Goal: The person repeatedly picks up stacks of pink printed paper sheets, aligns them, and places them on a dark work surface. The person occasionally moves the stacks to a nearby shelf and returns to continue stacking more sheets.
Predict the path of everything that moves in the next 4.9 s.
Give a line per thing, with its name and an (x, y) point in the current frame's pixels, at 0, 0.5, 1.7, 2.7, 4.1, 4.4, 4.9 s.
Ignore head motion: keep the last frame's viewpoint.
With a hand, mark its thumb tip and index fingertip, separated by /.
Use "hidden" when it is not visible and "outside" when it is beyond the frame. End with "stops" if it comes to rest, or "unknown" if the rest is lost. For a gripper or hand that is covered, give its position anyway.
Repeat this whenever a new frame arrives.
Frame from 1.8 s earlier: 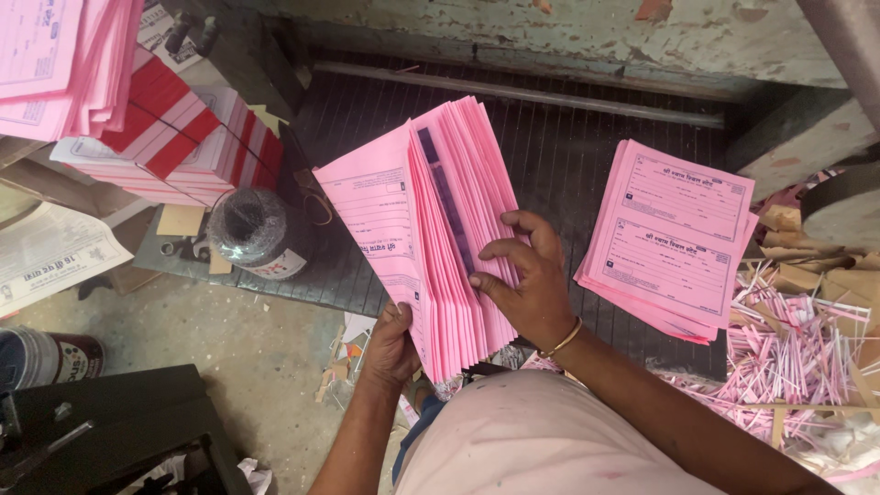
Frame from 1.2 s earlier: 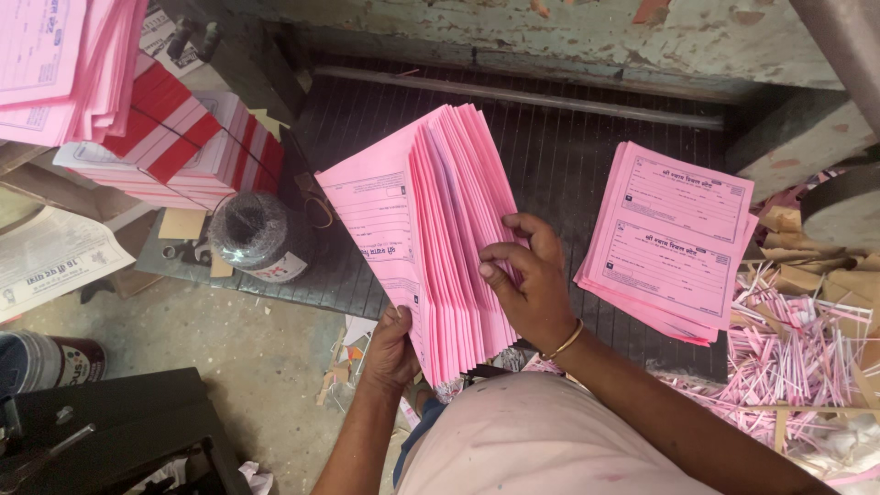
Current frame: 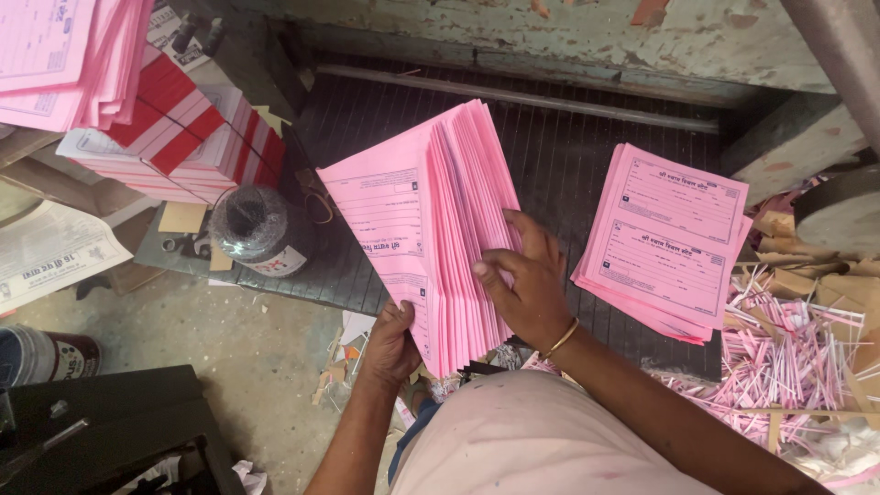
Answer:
misprinted pink sheet: hidden hidden (480, 178) (571, 205) (784, 280) (749, 309) (749, 309)
misprinted pink sheet: hidden hidden hidden hidden (505, 213) (505, 213) (508, 232)
left hand: (410, 301)/(421, 282) (407, 302)/(422, 279) (428, 292)/(428, 274) (405, 302)/(392, 291) (394, 298)/(384, 286) (400, 297)/(387, 289) (399, 304)/(386, 295)
right hand: (477, 270)/(482, 261) (479, 271)/(483, 260) (476, 285)/(491, 272) (609, 251)/(606, 235) (716, 281)/(707, 278) (501, 199)/(527, 171) (523, 186)/(525, 172)

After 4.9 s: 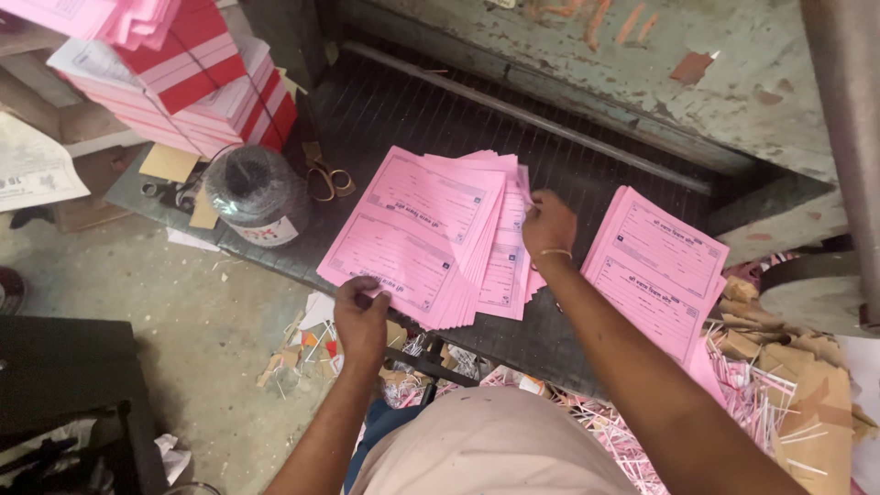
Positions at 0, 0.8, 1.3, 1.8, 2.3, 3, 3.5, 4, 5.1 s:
stack of pink printed forms: (419, 237) (449, 232) (412, 257) (441, 312) (446, 213) (427, 232) (439, 245) (454, 240) (459, 235)
misprinted pink sheet: (509, 247) (765, 365) (703, 401) stops
left hand: (386, 296)/(374, 284) (446, 314)/(443, 297) (407, 300)/(360, 275) (395, 313)/(382, 285) (375, 258)/(362, 237) (360, 247)/(336, 224) (372, 264)/(364, 239) (380, 267)/(372, 252) (384, 280)/(376, 264)
right hand: (530, 207)/(534, 194) (655, 284)/(682, 269) (457, 266)/(475, 223) (482, 282)/(495, 252) (503, 230)/(500, 217) (465, 235)/(471, 196) (479, 254)/(488, 219) (488, 255)/(493, 215) (486, 264)/(497, 218)

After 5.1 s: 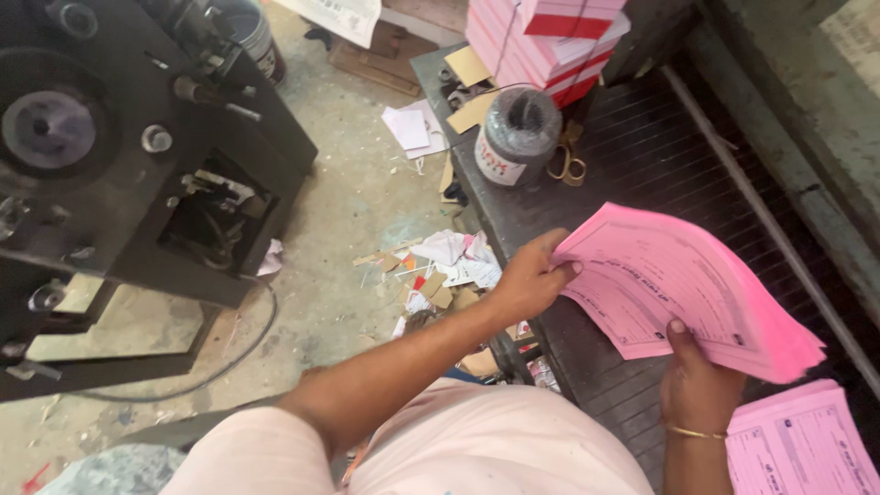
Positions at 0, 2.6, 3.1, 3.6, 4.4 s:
stack of pink printed forms: (800, 447) (800, 447) outside (745, 439) (735, 320)
right hand: (671, 330)/(715, 304) (687, 482)/(732, 460) (708, 484)/(724, 462) (646, 403)/(668, 383) (739, 385)/(755, 378)

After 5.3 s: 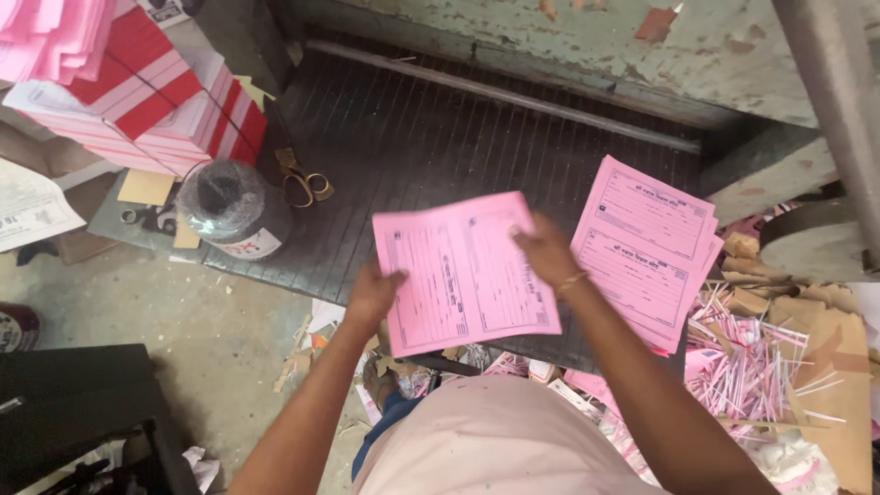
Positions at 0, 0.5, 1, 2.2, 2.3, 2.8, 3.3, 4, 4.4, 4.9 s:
stack of pink printed forms: (463, 272) (459, 284) (462, 298) (438, 292) (430, 296) (415, 296) (470, 225) stops
left hand: (401, 266)/(398, 254) (411, 285)/(398, 260) (412, 300)/(398, 272) (404, 253)/(405, 212) (395, 246)/(398, 206) (441, 261)/(443, 247) (397, 223)/(403, 207) (408, 246)/(402, 212) (399, 284)/(388, 253) (483, 300)/(487, 273)
right hand: (510, 232)/(514, 232) (464, 242)/(463, 201) (461, 244)/(464, 201) (490, 272)/(487, 267) (489, 273)/(488, 265) (471, 269)/(473, 252) (525, 221)/(525, 205) (507, 257)/(508, 238) (517, 275)/(533, 251) (521, 281)/(537, 269)

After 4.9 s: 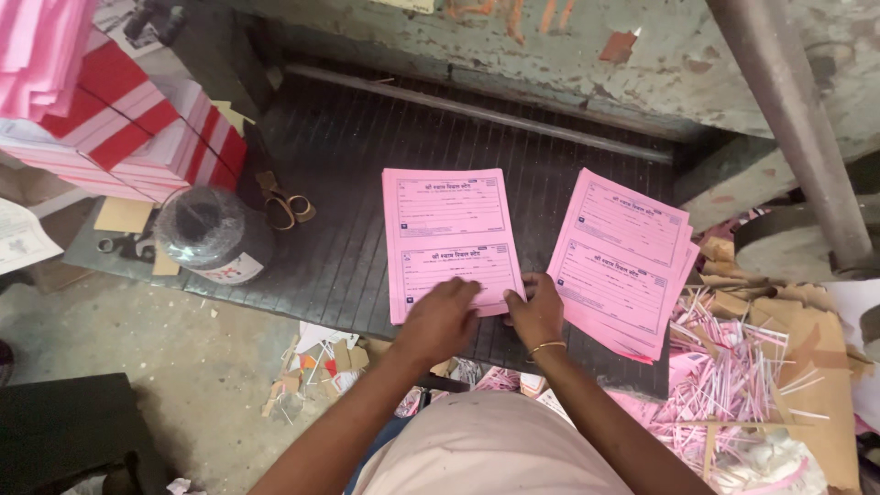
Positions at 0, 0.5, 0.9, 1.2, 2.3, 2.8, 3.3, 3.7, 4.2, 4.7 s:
fanned sheaf of pink printed forms: hidden hidden hidden hidden hidden hidden (456, 228) (405, 257) (394, 275) (397, 288)
left hand: (471, 315)/(474, 288) (502, 327)/(495, 284) (503, 305)/(492, 263) (493, 298)/(488, 264) (482, 294)/(477, 258) (481, 293)/(479, 259) (379, 258)/(407, 266) (292, 266)/(373, 258) (377, 255)/(343, 257) (367, 276)/(335, 280)
right hand: (509, 294)/(524, 282) (510, 291)/(523, 297) (501, 278)/(507, 294) (492, 276)/(496, 295) (483, 273)/(492, 280) (481, 272)/(489, 284) (467, 309)/(479, 304) (479, 339)/(477, 331) (477, 349)/(480, 346) (356, 262)/(356, 213)

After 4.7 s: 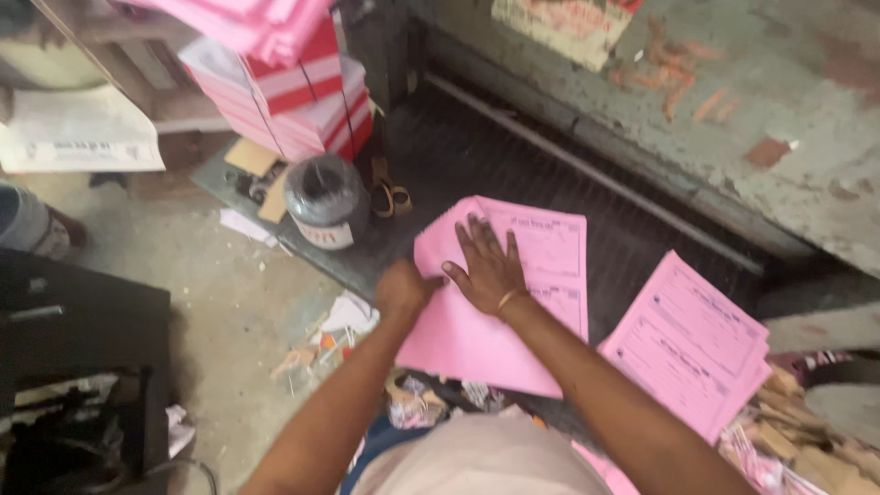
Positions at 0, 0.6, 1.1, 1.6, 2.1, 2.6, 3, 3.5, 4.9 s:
fanned sheaf of pink printed forms: (470, 305) (460, 296) (469, 285) (486, 293) (486, 239) (510, 272) (509, 282) (520, 296) (507, 279)
left hand: (446, 283)/(413, 276) (439, 290)/(409, 282) (437, 308)/(433, 280) (447, 311)/(456, 305) (471, 289)/(469, 283) (489, 320)/(482, 317) (489, 333)/(481, 327) (490, 333)/(484, 327) (477, 321)/(482, 315)
right hand: (444, 268)/(459, 223) (437, 378)/(455, 308) (488, 311)/(481, 311) (536, 274)/(524, 268) (526, 345)/(519, 326) (575, 318)/(579, 295) (554, 336)/(546, 313) (597, 254)/(602, 236) (575, 357)/(585, 319)

